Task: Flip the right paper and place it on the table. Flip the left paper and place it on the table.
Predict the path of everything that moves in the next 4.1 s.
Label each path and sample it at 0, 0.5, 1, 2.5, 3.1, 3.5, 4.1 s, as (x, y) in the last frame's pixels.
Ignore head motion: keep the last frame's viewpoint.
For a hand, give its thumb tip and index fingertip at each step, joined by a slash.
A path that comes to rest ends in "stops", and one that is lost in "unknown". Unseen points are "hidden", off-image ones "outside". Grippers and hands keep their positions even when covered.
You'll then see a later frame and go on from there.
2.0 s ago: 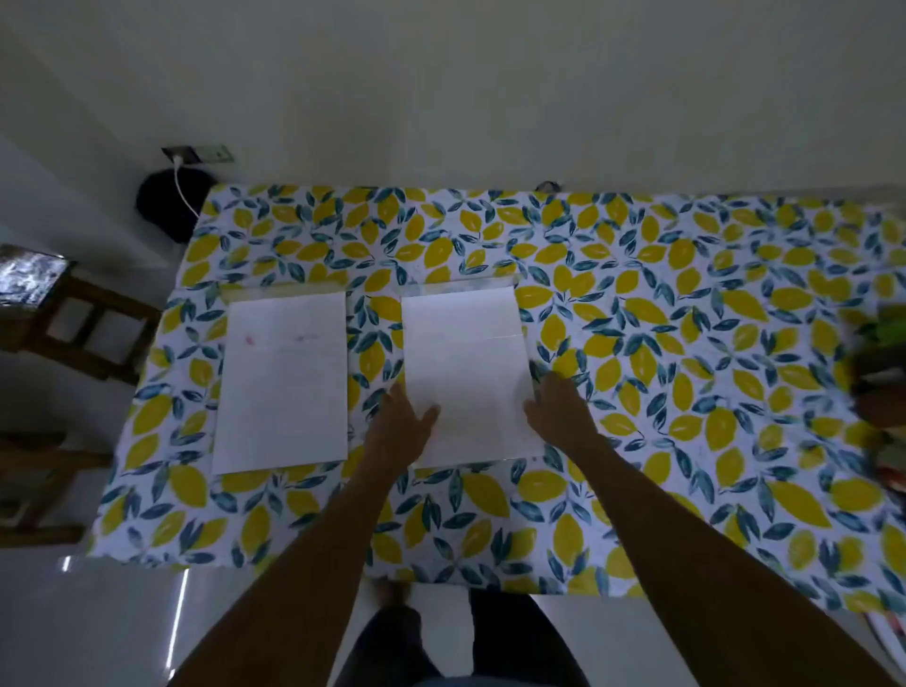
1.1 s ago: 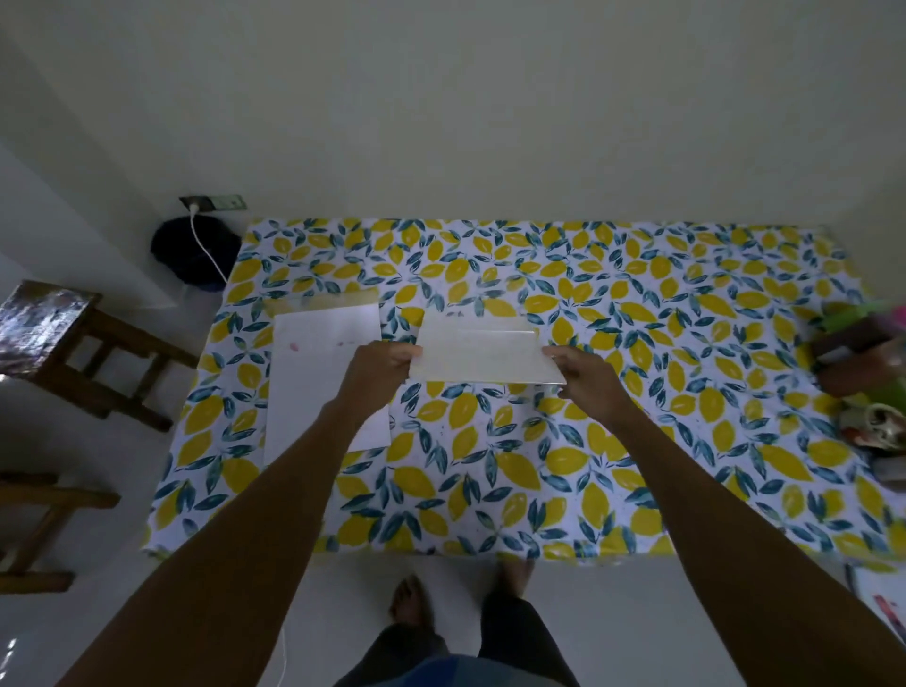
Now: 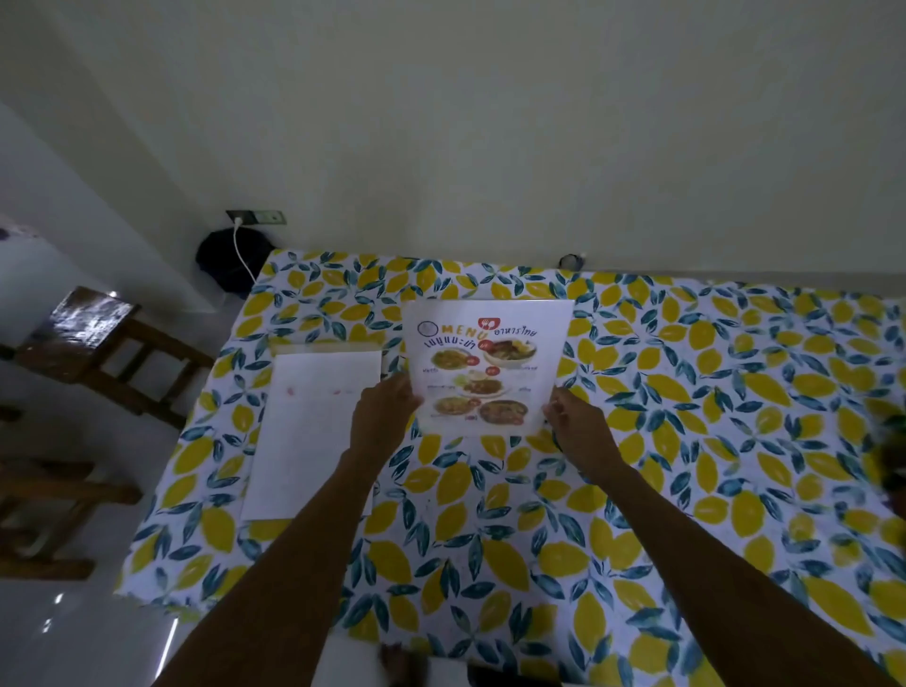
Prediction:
Chinese food menu stand: (314, 429) (314, 429) (314, 429) (273, 460) (269, 443) (295, 377) (304, 362)
left hand: (422, 397)/(408, 405) (423, 399)/(413, 396) (332, 428)/(330, 414) (185, 488)/(193, 482) (189, 458)/(182, 451) (233, 398)/(229, 400) (251, 401)/(248, 406)
right hand: (547, 405)/(551, 413) (546, 405)/(555, 420) (478, 452)/(493, 449) (357, 496)/(348, 473) (338, 434)/(345, 434) (362, 392)/(375, 402) (376, 401)/(381, 407)

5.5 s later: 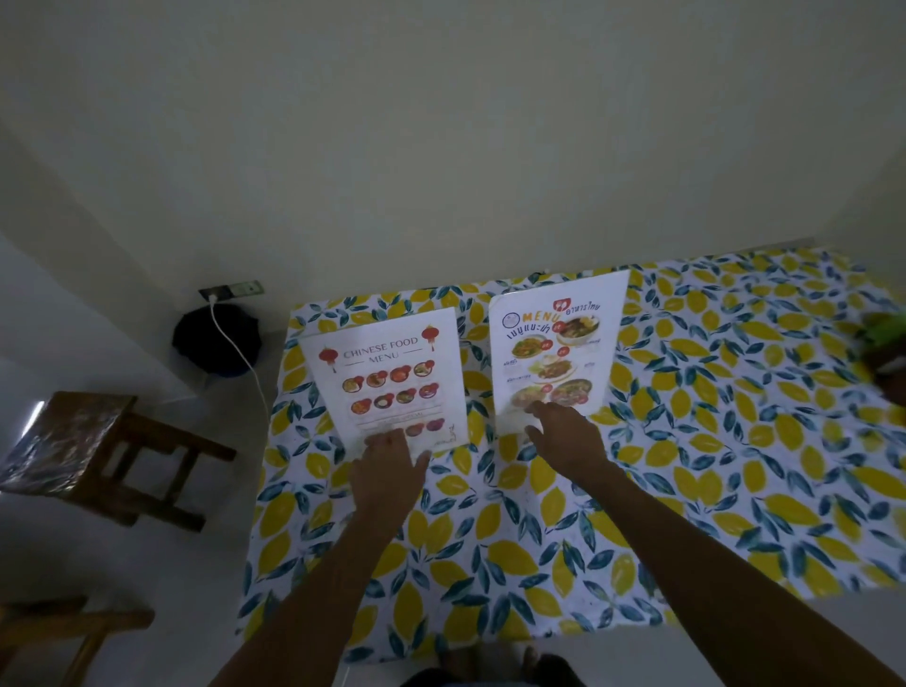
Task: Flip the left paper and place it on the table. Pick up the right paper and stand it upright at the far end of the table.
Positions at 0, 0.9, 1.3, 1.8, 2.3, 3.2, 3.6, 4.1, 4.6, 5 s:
Thai food menu stand: (555, 351) (541, 353) (560, 338) (690, 288) (836, 222) (818, 235) (807, 235) (808, 233) stops
left hand: (431, 450)/(398, 438) (525, 387)/(486, 373) (542, 372)/(509, 361) (661, 318)/(644, 301) (802, 253)/(781, 248) (811, 254)/(795, 251) (805, 253)/(789, 254) (822, 264)/(787, 247) (867, 262)/(816, 248) (818, 334)/(761, 310)
right hand: (530, 425)/(532, 408) (598, 383)/(605, 383) (619, 367)/(626, 368) (763, 325)/(771, 317) outside (891, 247)/(891, 240) (883, 251)/(891, 252) (896, 257)/(898, 258) outside (856, 321)/(847, 287)

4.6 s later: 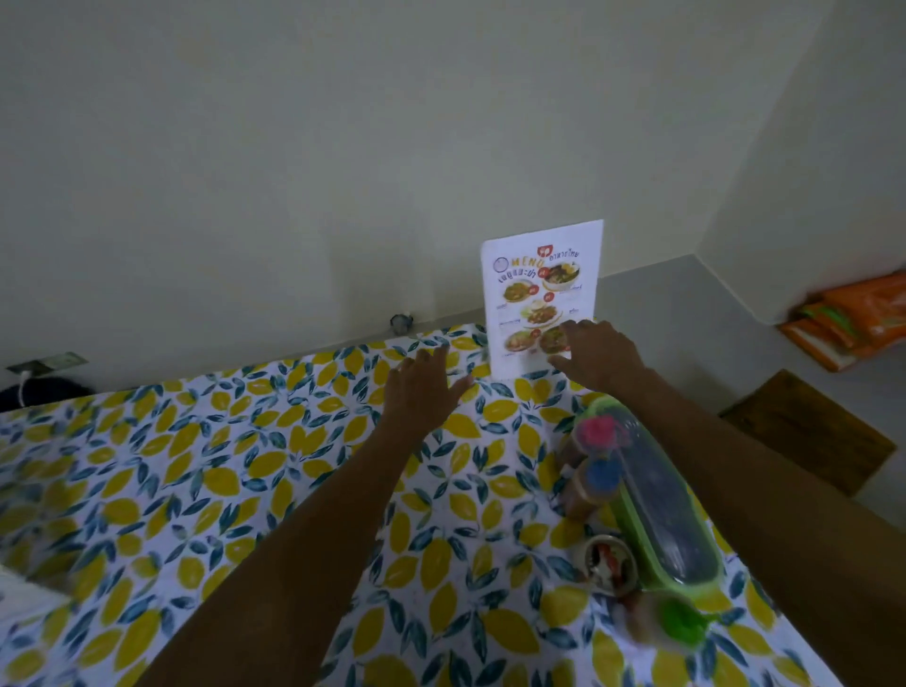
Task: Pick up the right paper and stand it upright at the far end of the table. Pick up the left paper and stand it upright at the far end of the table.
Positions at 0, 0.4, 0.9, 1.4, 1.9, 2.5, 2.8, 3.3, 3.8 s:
Chinese food menu stand: (21, 598) (21, 598) (21, 598) (21, 598) (36, 536) (7, 431) (24, 402) (49, 395) (56, 394)
left hand: (463, 380)/(435, 356) (284, 517)/(258, 476) outside outside outside outside outside outside outside
right hand: (544, 360)/(566, 336) (360, 486)/(386, 431) (38, 685)/(88, 595) outside/(12, 589) outside/(12, 575) outside outside (7, 411)/(25, 414) (11, 408)/(29, 409)

